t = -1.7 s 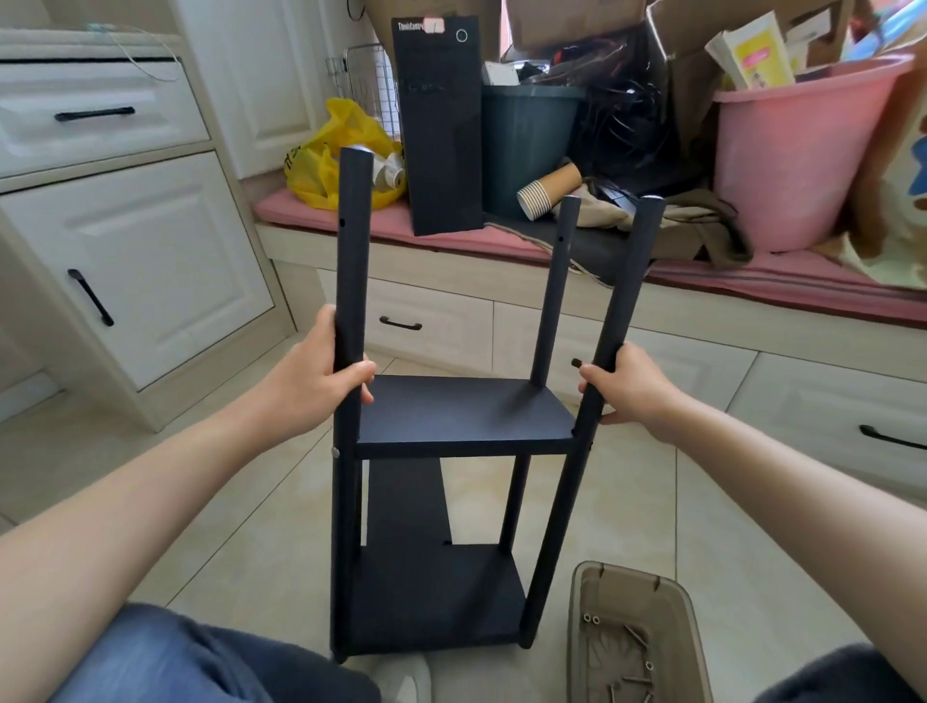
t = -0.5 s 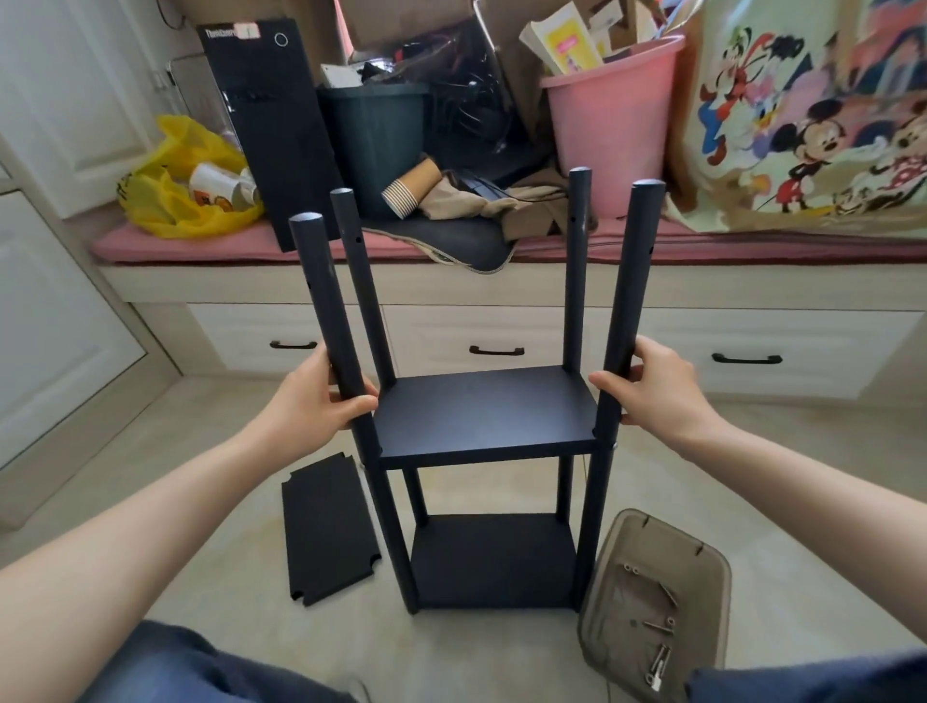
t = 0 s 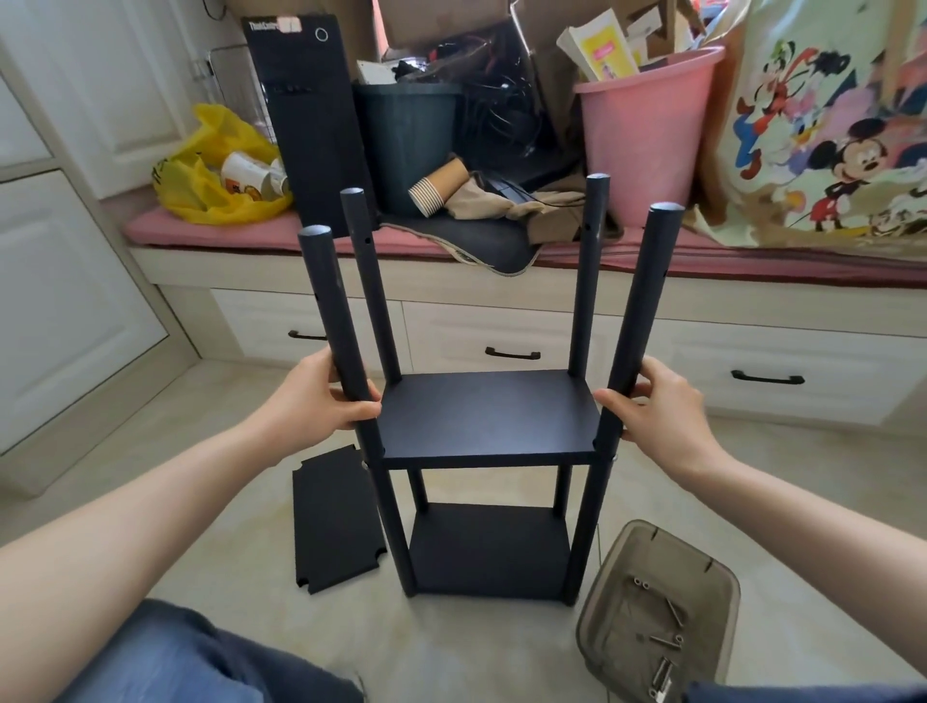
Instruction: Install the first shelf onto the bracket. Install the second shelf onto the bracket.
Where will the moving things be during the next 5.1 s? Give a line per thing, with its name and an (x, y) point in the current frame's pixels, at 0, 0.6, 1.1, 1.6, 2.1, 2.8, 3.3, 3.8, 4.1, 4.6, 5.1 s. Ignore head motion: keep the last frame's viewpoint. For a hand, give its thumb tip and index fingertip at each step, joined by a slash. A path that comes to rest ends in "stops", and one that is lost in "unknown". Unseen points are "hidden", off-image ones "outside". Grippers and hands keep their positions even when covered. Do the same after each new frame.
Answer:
black notched shelf panel: (338, 517) (338, 517) (338, 517) (338, 517) (338, 517) (326, 528) (303, 530) (248, 509) (285, 484) (361, 461) (394, 401)
left hand: (375, 408)/(359, 384) (366, 423)/(364, 412) (309, 471)/(310, 474) (298, 553)/(303, 553) (302, 592)/(287, 584) (290, 576)/(273, 584) (260, 584)/(259, 590) (178, 493)/(187, 509) (118, 464)/(138, 467) (168, 531)/(205, 478) (156, 491)/(220, 425)
right hand: (593, 390)/(605, 370) (594, 413)/(611, 407) (548, 493)/(562, 494) (388, 559)/(396, 563) (360, 589)/(390, 554) (354, 570)/(374, 566) (319, 555)/(329, 548) (305, 517)/(308, 482) (369, 480)/(356, 442) (504, 408)/(496, 400) (574, 404)/(565, 337)

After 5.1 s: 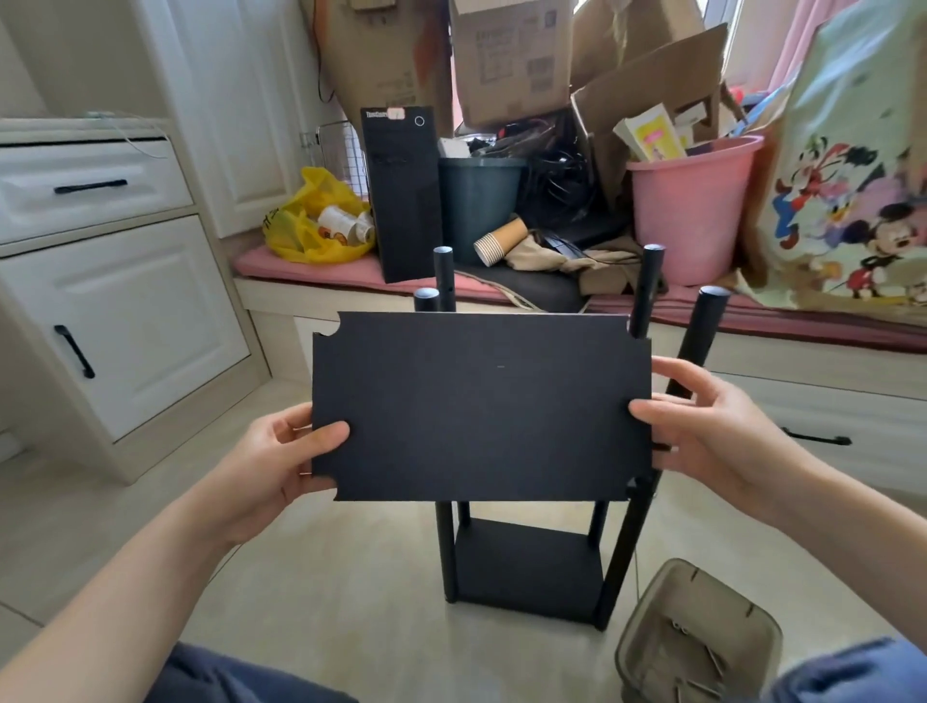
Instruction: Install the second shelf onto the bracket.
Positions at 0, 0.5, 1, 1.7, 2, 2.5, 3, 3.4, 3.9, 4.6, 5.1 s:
black notched shelf panel: (482, 406) (528, 275) (542, 255) (562, 270) (558, 274) (560, 274) (563, 265) (565, 265) (561, 268) (570, 264) (560, 282)
left hand: (347, 436)/(364, 407) (381, 261)/(384, 270) (418, 221)/(415, 235) (443, 239)/(445, 261) (441, 246)/(444, 268) (441, 245)/(446, 267) (431, 226)/(443, 263) (447, 244)/(455, 266) (446, 247)/(449, 266) (450, 251)/(456, 274) (449, 264)/(449, 283)
right hand: (635, 411)/(626, 363) (687, 254)/(682, 256) (665, 236)/(673, 253) (670, 246)/(671, 259) (664, 245)/(663, 262) (662, 246)/(665, 263) (671, 237)/(673, 252) (671, 238)/(673, 258) (665, 248)/(664, 264) (677, 228)/(682, 239) (666, 260)/(668, 281)

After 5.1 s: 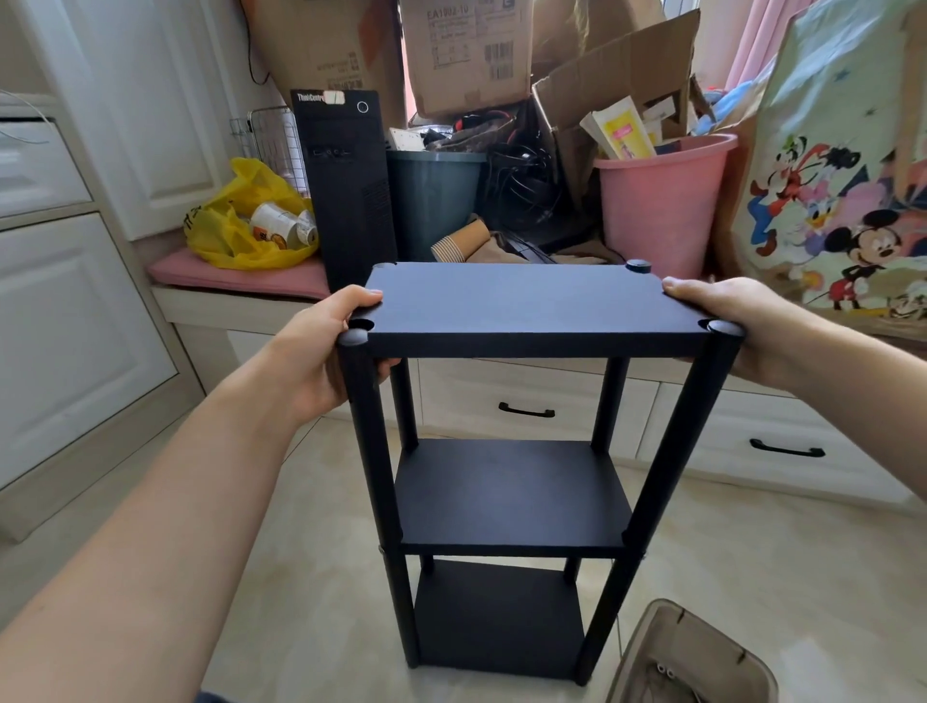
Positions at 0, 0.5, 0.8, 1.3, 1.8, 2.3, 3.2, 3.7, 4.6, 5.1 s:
black four-post rack frame: (510, 496) (510, 496) (510, 496) (510, 496) (510, 496) (510, 496) (526, 520) (532, 530) (508, 513) (444, 519)
black notched shelf panel: (529, 304) (531, 333) (531, 352) (514, 345) (507, 360) (501, 365) (520, 368) (523, 365) (523, 357) (466, 360)
left hand: (389, 293)/(391, 314) (396, 330)/(401, 345) (399, 352)/(398, 365) (366, 336)/(377, 352) (386, 340)/(395, 370) (379, 346)/(398, 360) (406, 366)/(423, 368) (439, 377)/(462, 391) (417, 323)/(428, 316) (392, 342)/(390, 341)
right hand: (656, 284)/(658, 308) (655, 314)/(640, 324) (652, 330)/(641, 338) (647, 330)/(644, 336) (639, 348)/(627, 357) (623, 339)/(617, 353) (695, 362)/(693, 365) (572, 376)/(560, 377) (579, 364)/(565, 366) (536, 336)/(520, 353)

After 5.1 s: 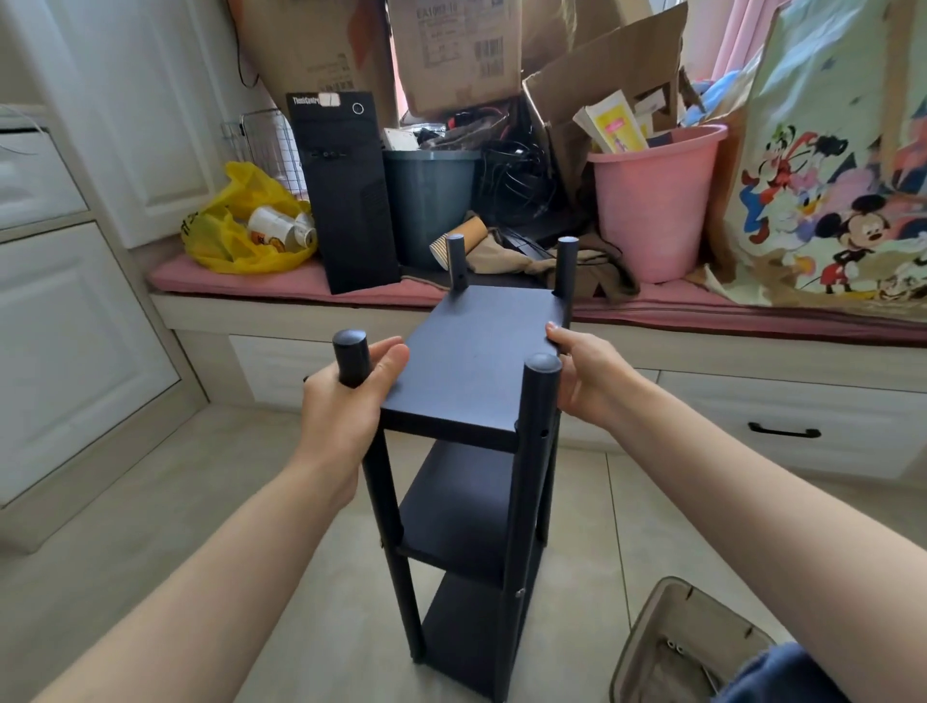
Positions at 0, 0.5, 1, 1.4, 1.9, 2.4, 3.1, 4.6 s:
black four-post rack frame: (466, 507) (470, 509) (496, 533) stops
black notched shelf panel: (475, 355) (481, 350) (481, 349) (491, 350) (492, 343) (499, 342) (512, 349) (533, 357)
translucent brown plastic box: (684, 645) (684, 645) (684, 645) (684, 645) (684, 645) (684, 645) (684, 645) (700, 681)
left hand: (406, 340)/(402, 339) (402, 355)/(419, 363) (401, 364)/(416, 368) (306, 327)/(312, 355) (516, 419)/(526, 408) (539, 398)/(546, 369) (544, 411)/(555, 386) (563, 407)/(585, 410)
right hand: (541, 329)/(526, 347) (552, 322)/(534, 342) (542, 369)/(535, 366) (562, 378)/(545, 367) (554, 365)/(542, 367) (559, 367)/(541, 359) (578, 364)/(575, 372) (616, 651)/(658, 635)

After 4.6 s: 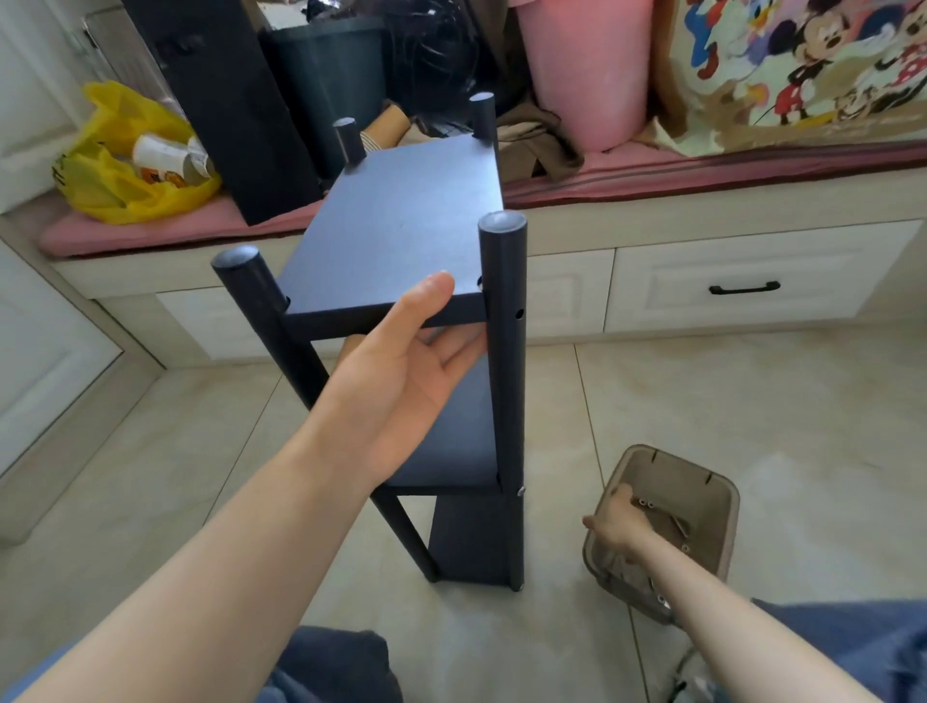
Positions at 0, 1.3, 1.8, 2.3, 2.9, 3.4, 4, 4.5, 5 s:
black notched shelf panel: (406, 229) (415, 241) (418, 237) (413, 236) (388, 249) (393, 220) (387, 227) (386, 233) (379, 241)
translucent brown plastic box: (663, 530) (589, 554) stops
silver bolt: hidden hidden hidden hidden (552, 487) (555, 331) (541, 326) (532, 330) (522, 333)
left hand: (455, 285)/(478, 282) (450, 289)/(487, 285) (451, 290)/(483, 282) (457, 293)/(485, 296) (432, 302)/(456, 286) (453, 281)/(474, 273) (449, 285)/(465, 268) (443, 283)/(464, 278) (438, 288)/(456, 282)
right hand: (587, 520)/(626, 499) (605, 562)/(603, 544) (607, 570)/(591, 564) (594, 572)/(584, 565) (541, 478)/(543, 481) (583, 336)/(570, 321) (555, 352)/(556, 329) (509, 356)/(527, 340) (493, 357)/(523, 342)

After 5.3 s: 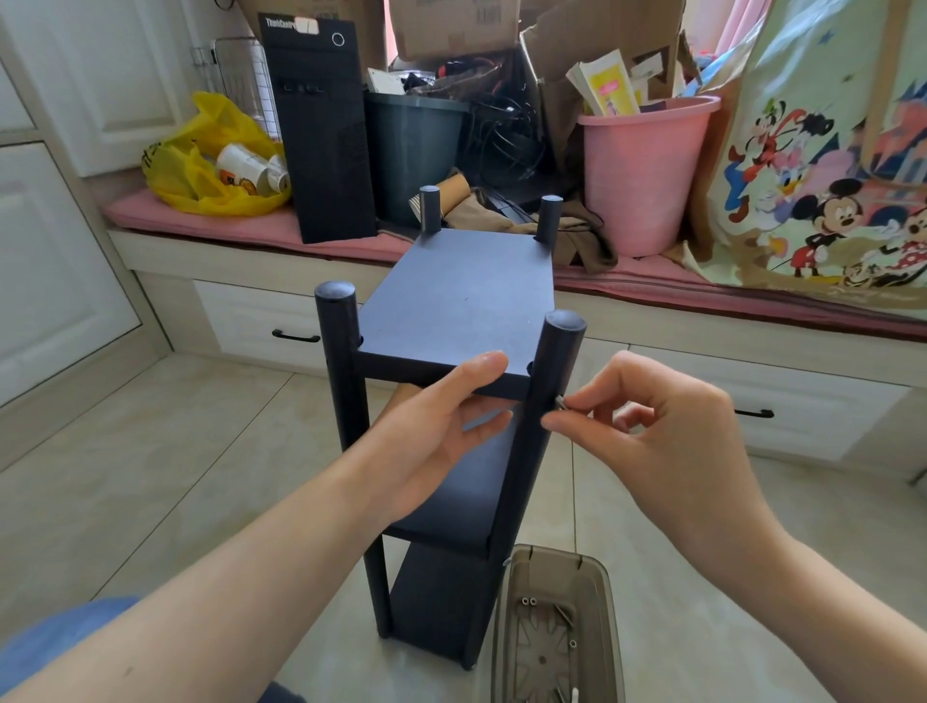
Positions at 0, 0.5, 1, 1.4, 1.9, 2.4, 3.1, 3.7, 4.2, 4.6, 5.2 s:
black notched shelf panel: (463, 300) (462, 294) (457, 299) (456, 301) (463, 299) (467, 302) (478, 309) (489, 315) (480, 312) (474, 313) (464, 307)
left hand: (507, 353)/(523, 354) (508, 354)/(519, 362) (504, 359)/(514, 357) (501, 360)/(511, 349) (494, 365)/(515, 358) (490, 364)/(508, 346) (492, 366)/(508, 356) (499, 363)/(511, 366) (500, 364)/(497, 360) (487, 367)/(512, 362) (491, 364)/(503, 353)
right hand: (541, 419)/(571, 416) (539, 413)/(574, 396) (556, 400)/(541, 336) (555, 400)/(542, 342) (552, 401)/(545, 361) (590, 416)/(579, 405) (539, 615)/(539, 619) (517, 603)/(517, 585) (527, 632)/(519, 618) (534, 616)/(518, 617) (564, 429)/(561, 447)

